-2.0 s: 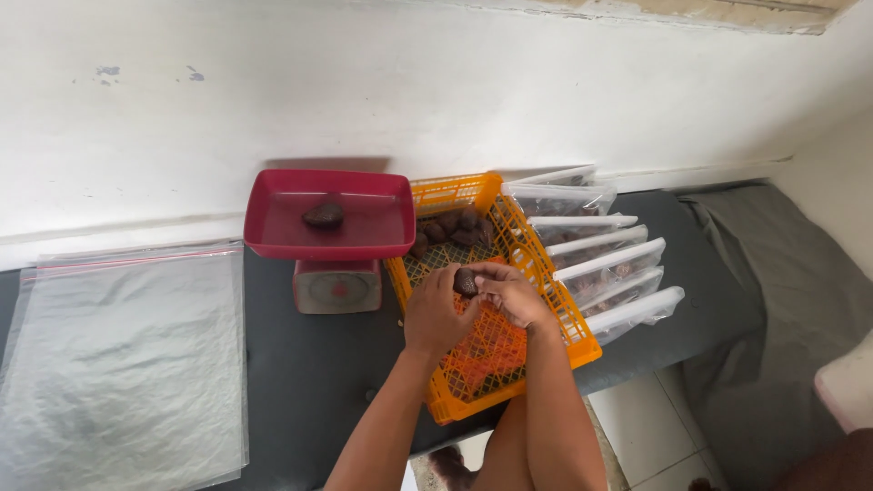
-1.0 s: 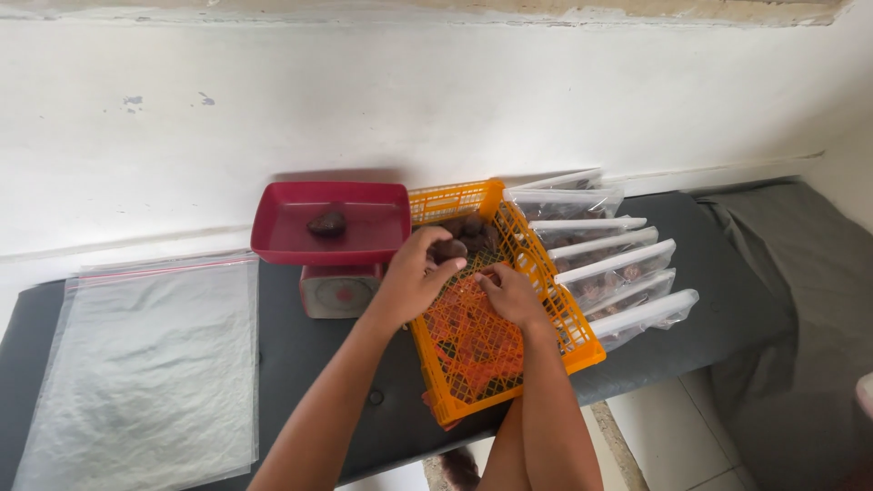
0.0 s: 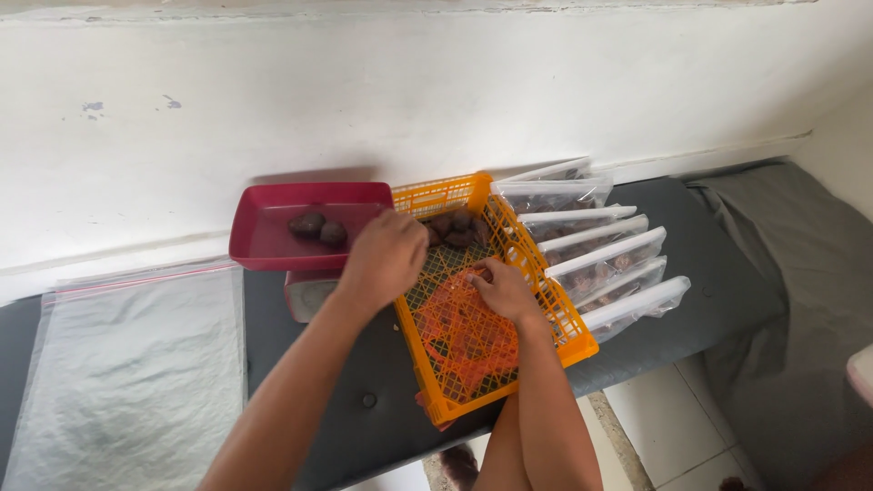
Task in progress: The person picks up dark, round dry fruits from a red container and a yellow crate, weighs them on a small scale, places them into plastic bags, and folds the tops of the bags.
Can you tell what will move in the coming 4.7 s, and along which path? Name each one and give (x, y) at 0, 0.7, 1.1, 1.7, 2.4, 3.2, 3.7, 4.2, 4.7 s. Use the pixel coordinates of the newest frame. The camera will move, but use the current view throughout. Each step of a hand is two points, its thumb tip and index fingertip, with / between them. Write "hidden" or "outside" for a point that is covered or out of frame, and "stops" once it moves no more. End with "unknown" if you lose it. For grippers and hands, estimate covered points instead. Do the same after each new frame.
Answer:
dark round fruit: (410, 249) (410, 249) (415, 252) (436, 266) (464, 284) (462, 294) (457, 293) stops
left hand: (417, 242)/(418, 245) (446, 323)/(440, 325) (444, 322)/(439, 326) (446, 323)/(441, 323) (465, 311)/(438, 288) (463, 308)/(448, 286) (450, 303)/(445, 284) (463, 305)/(446, 288) (461, 304)/(446, 287)
right hand: (471, 275)/(476, 268) (457, 278)/(454, 283) (424, 265)/(409, 232) (449, 283)/(439, 265) (480, 290)/(467, 274) (473, 300)/(466, 284) (468, 291)/(465, 283) stops

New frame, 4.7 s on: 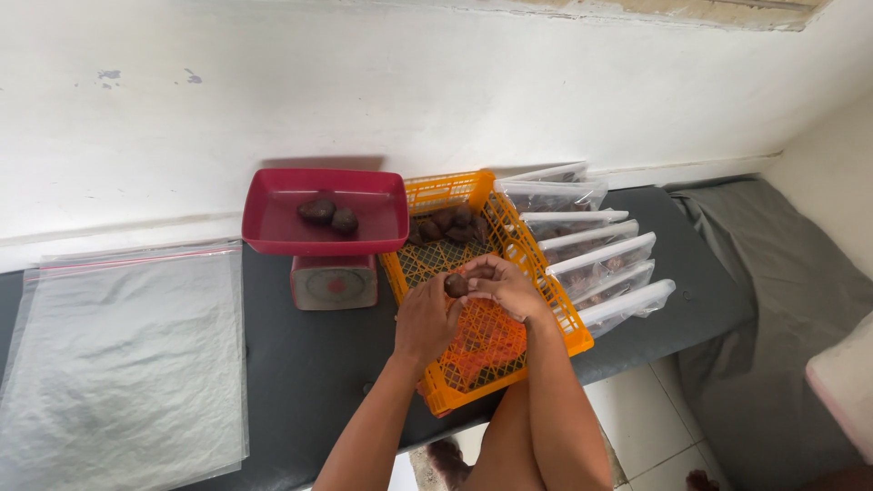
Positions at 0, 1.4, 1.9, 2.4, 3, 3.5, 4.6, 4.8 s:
dark round fruit: (456, 285) (459, 283) (301, 209) (303, 223) stops
left hand: (463, 295)/(447, 278) (466, 297)/(464, 279) (293, 222)/(296, 193) (295, 229)/(294, 218) (458, 274)/(456, 282) (433, 277)/(436, 269) (427, 284)/(438, 280) (428, 282)/(437, 276)
right hand: (472, 282)/(463, 269) (479, 279)/(475, 273) (475, 280)/(470, 274) (476, 279)/(470, 273) (475, 279)/(472, 272) (479, 271)/(480, 264) (476, 237)/(483, 221) (491, 225)/(490, 218)

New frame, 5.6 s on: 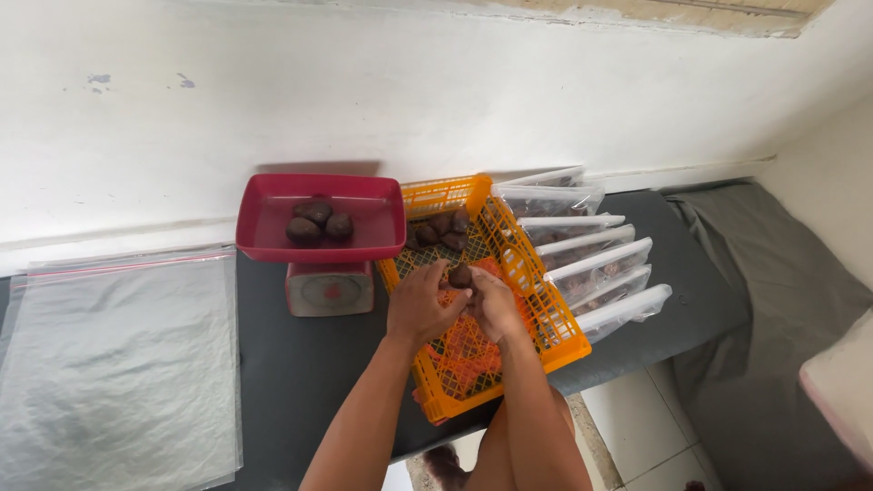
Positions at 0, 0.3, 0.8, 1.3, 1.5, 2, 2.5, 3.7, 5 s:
dark round fruit: (460, 276) (453, 276) (391, 209) (263, 223) (281, 225) stops
dark round fruit: (424, 233) (424, 233) (424, 233) (424, 233) (424, 233) (424, 233) (424, 233) (408, 240) (482, 248)
left hand: (471, 291)/(447, 264) (464, 289)/(450, 268) (401, 223)/(384, 196) (269, 226)/(239, 231) (285, 230)/(263, 229) (440, 250)/(442, 241) (411, 282)/(423, 253) (419, 262)/(418, 268) (274, 348)/(284, 337)
right hand: (477, 271)/(458, 271) (468, 272)/(456, 269) (484, 264)/(469, 263) (478, 265)/(468, 265) (476, 267)/(465, 268) (500, 262)/(493, 260) (515, 261)/(510, 255) (507, 265)/(504, 260) (489, 261)/(496, 240)

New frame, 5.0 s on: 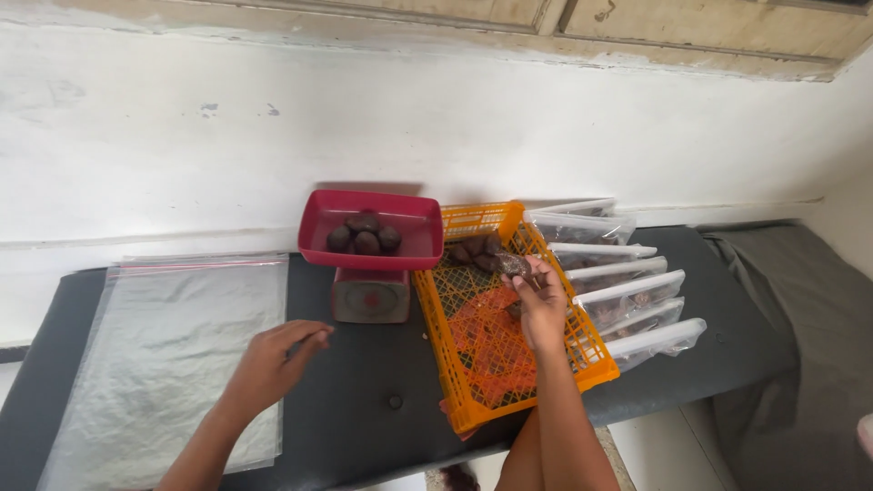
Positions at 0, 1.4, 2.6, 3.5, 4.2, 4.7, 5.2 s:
dark round fruit: (513, 265) (412, 232) stops
clear plastic bag: (177, 366) (177, 366) (187, 367) (80, 354) (246, 365) (223, 367) (222, 373)
left hand: (322, 339)/(330, 332) (264, 391)/(262, 374) (150, 365)/(158, 361) (69, 353)/(98, 321) (318, 449)/(317, 404) (267, 445)/(274, 435) (255, 447)/(267, 423)
right hand: (519, 279)/(526, 259) (503, 268)/(491, 280) (458, 307)/(448, 302) (288, 399)/(279, 403) (329, 384)/(332, 380) (305, 409)/(307, 375) (301, 406)/(294, 401)

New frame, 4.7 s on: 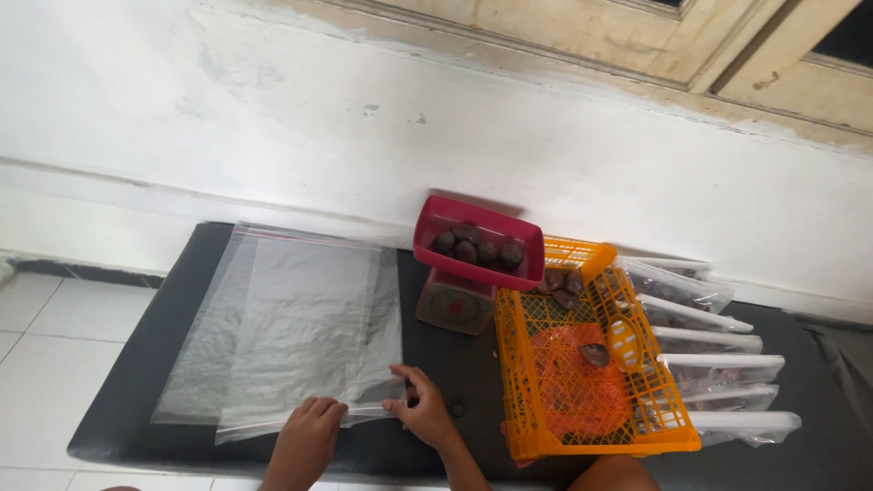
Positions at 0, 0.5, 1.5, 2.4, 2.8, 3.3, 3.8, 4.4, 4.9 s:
clear plastic bag: (311, 338) (309, 344) (337, 325) (345, 325) (346, 339) (350, 331) (355, 325) (338, 323) (348, 324)
left hand: (338, 421)/(345, 413) (328, 420)/(343, 400) (264, 397)/(260, 394) (294, 376)/(292, 373) (280, 382)/(273, 384) (290, 397)/(277, 382) (292, 393)/(281, 384) (256, 387)/(244, 377) (276, 387)/(274, 381)
right hand: (384, 397)/(388, 365) (384, 392)/(375, 386) (426, 373)/(429, 370) (435, 363)/(439, 350) (452, 365)/(456, 360) (442, 365)/(443, 356) (453, 359)/(453, 353) (432, 366)/(434, 364) (438, 363)/(437, 357)

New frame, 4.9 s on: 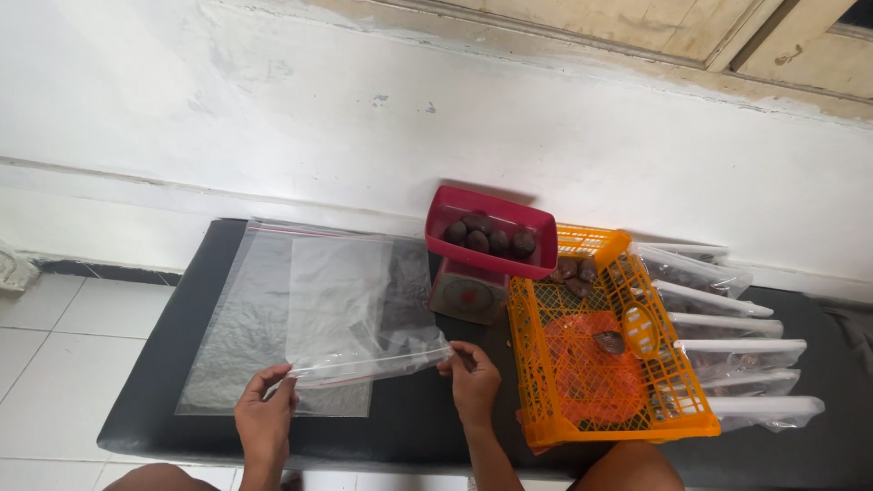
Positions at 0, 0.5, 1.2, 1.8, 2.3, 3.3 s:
clear plastic bag: (362, 314) (373, 327) (349, 317) (352, 321) (369, 343) (356, 328)
left hand: (293, 376)/(291, 370) (298, 382)/(293, 372) (262, 384)/(255, 373) (273, 381)/(267, 381) (297, 401)/(294, 389) (275, 381)/(267, 372)

